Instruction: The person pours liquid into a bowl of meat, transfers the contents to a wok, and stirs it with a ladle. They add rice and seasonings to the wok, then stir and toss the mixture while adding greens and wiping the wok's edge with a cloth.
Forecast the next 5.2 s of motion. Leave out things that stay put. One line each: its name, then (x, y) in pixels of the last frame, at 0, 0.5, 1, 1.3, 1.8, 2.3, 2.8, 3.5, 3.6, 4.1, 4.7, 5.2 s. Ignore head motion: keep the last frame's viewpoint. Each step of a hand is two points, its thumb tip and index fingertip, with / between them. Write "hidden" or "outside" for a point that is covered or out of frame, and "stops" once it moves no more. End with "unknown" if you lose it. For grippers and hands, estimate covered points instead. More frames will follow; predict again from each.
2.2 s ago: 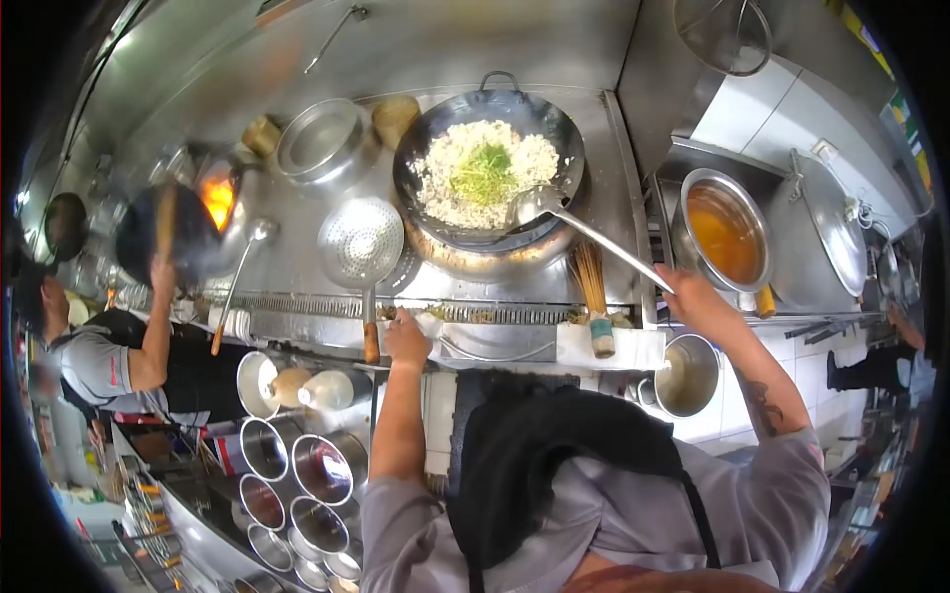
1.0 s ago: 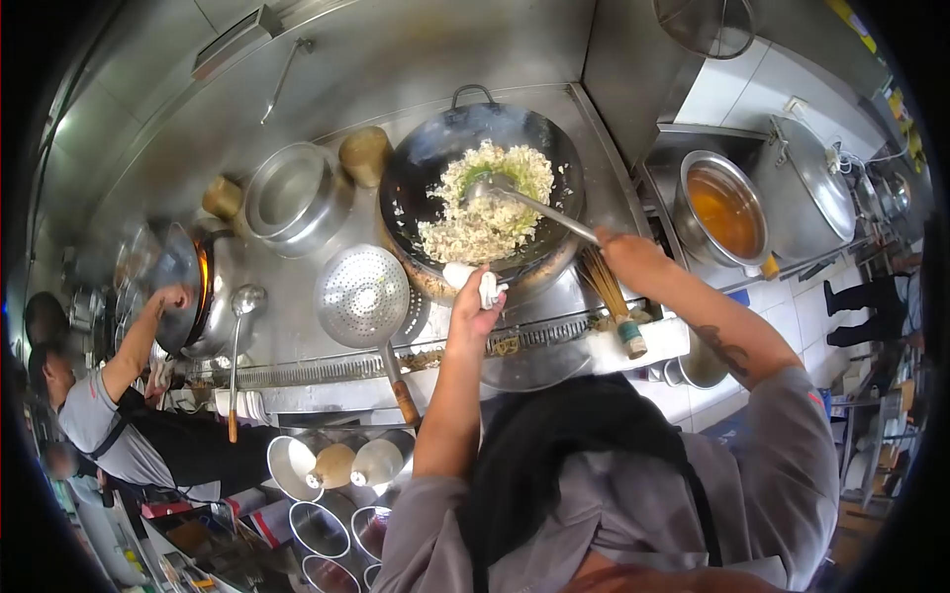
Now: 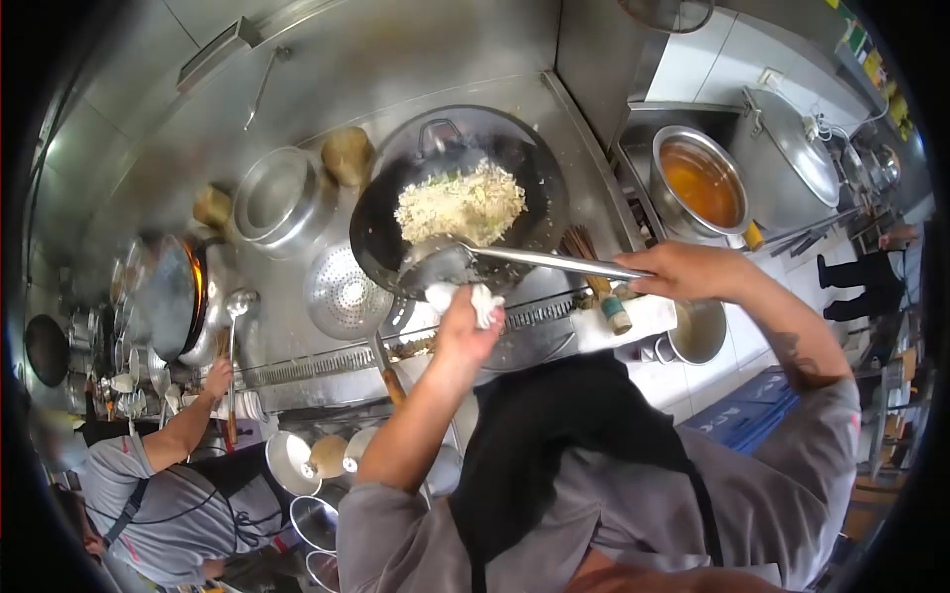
black wok: (457, 216) (457, 187) (455, 181) (471, 219) (472, 211) (468, 203) (457, 184) (455, 185) (456, 183) (471, 224) (469, 205) (475, 220)
long-handled steel ladle: (534, 259) (564, 201) (498, 206) (538, 205) (536, 198) (546, 218) (538, 226) (556, 167) (500, 168) (530, 216) (539, 209) (550, 244)
white cloth: (466, 301) (460, 266) (459, 262) (494, 297) (494, 324) (469, 289) (458, 262) (459, 260) (461, 262) (484, 312) (485, 304) (489, 343)
left hand: (465, 270)/(476, 270) (464, 259)/(469, 261) (465, 250)/(470, 252) (490, 267)/(498, 265) (494, 304)/(503, 302) (469, 278)/(482, 281) (462, 249)/(466, 250) (462, 247)/(467, 247) (464, 247)/(470, 247) (482, 283)/(492, 280) (483, 296)/(495, 297) (486, 317)/(497, 315)
right hand: (631, 277)/(608, 254) (633, 230)/(625, 215) (553, 226)/(545, 220) (610, 227)/(599, 211) (597, 229)/(586, 212) (613, 243)/(595, 223) (598, 267)/(589, 243) (598, 208)/(595, 194) (531, 204)/(533, 204) (603, 243)/(592, 225) (601, 248)/(592, 234) (620, 263)/(609, 253)

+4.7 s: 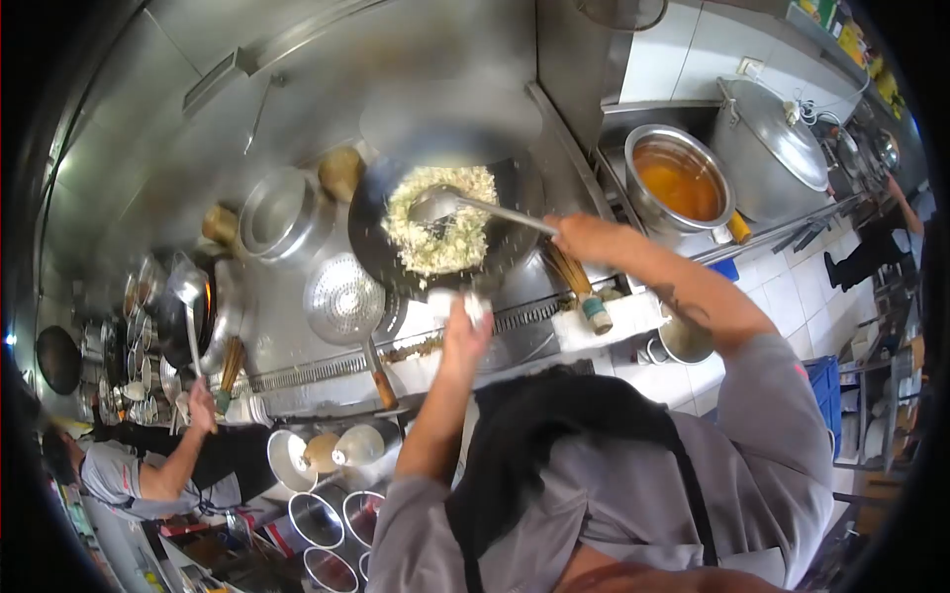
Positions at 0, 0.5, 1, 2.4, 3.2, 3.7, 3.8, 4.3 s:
black wok: (447, 215) (451, 228) (443, 212) (444, 232) (449, 209) (443, 228) (442, 219) (436, 192)
long-handled steel ladle: (502, 213) (510, 245) (504, 239) (493, 216) (507, 226) (516, 259) (513, 231) (533, 160)
white cloth: (460, 305) (463, 342) (441, 288) (458, 312) (448, 283) (453, 309) (440, 287) (441, 266)
left hand: (458, 299)/(470, 299) (460, 318)/(470, 315) (445, 281)/(455, 282) (453, 286)/(463, 287) (448, 278)/(460, 280) (447, 284)/(458, 284) (442, 278)/(454, 279) (442, 255)/(449, 257)
right hand: (563, 246)/(555, 234) (577, 259)/(569, 250) (591, 264)/(573, 238) (559, 234)/(552, 219) (568, 249)/(557, 234) (603, 266)/(584, 248) (586, 251)/(571, 233) (579, 188)/(578, 179)

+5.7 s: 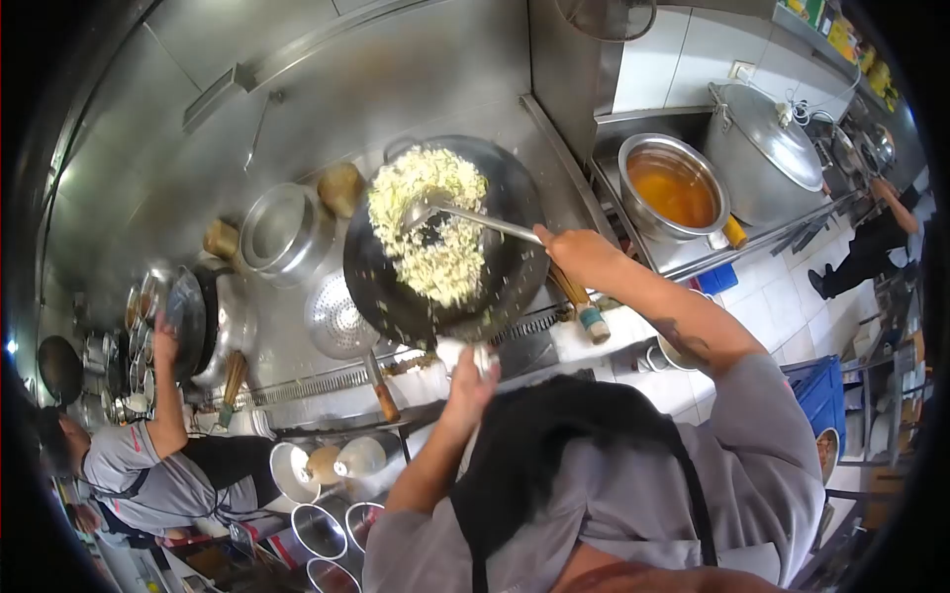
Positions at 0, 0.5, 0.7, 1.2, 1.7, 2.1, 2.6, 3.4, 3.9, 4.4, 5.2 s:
black wok: (447, 242) (442, 225) (444, 241) (433, 208) (447, 250) (446, 234) (444, 242) (431, 208) (431, 209) (440, 238) (442, 241)
long-handled steel ladle: (494, 224) (500, 234) (505, 243) (461, 200) (496, 228) (497, 238) (508, 266) (477, 236) (451, 215) (485, 247) (507, 269)
white cloth: (466, 354) (444, 309) (460, 345) (437, 281) (462, 334) (450, 297) (452, 321) (439, 281) (440, 280) (449, 307) (454, 323)
left hand: (464, 332)/(475, 333) (445, 304)/(459, 304) (456, 323)/(469, 327) (439, 267)/(445, 270) (456, 307)/(468, 309) (447, 292)/(462, 291) (446, 298)/(458, 297) (440, 269)/(448, 271) (443, 267)/(450, 268) (447, 290)/(457, 289) (446, 294)/(460, 297)
right hand: (562, 250)/(550, 231) (567, 262)/(552, 241) (581, 257)/(564, 235) (497, 231)/(498, 222) (561, 245)/(554, 233) (562, 253)/(549, 235) (591, 269)/(573, 249) (511, 246)/(504, 251) (488, 245)/(485, 229) (561, 262)/(544, 240) (597, 275)/(570, 254)

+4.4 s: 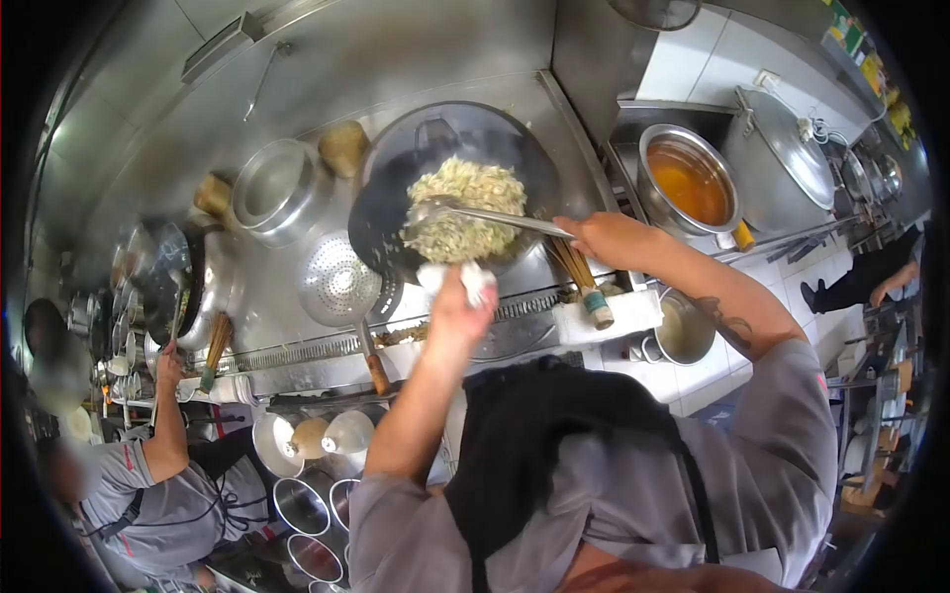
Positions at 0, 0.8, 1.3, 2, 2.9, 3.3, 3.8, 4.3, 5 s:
black wok: (454, 206) (456, 209) (451, 186) (449, 200) (449, 191) (451, 208) (449, 190) (441, 171) (456, 200)
long-handled steel ladle: (505, 219) (530, 246) (545, 110) (515, 210) (517, 200) (527, 245) (551, 209) (484, 192) (524, 215)
white cloth: (457, 280) (461, 298) (440, 265) (447, 276) (459, 293) (453, 297) (445, 269) (444, 250) (451, 278)
left hand: (457, 262)/(468, 261) (455, 266)/(470, 270) (446, 254)/(452, 257) (452, 258)/(459, 258) (459, 287)/(469, 289) (449, 273)/(461, 274) (446, 257)/(454, 261) (445, 236)/(457, 240) (451, 262)/(466, 262)
right hand: (583, 244)/(567, 219) (625, 262)/(598, 237) (622, 191)/(609, 145) (595, 229)/(578, 211) (590, 241)/(577, 217) (619, 266)/(595, 235) (629, 230)/(612, 208) (542, 217)/(534, 207) (597, 236)/(577, 218)

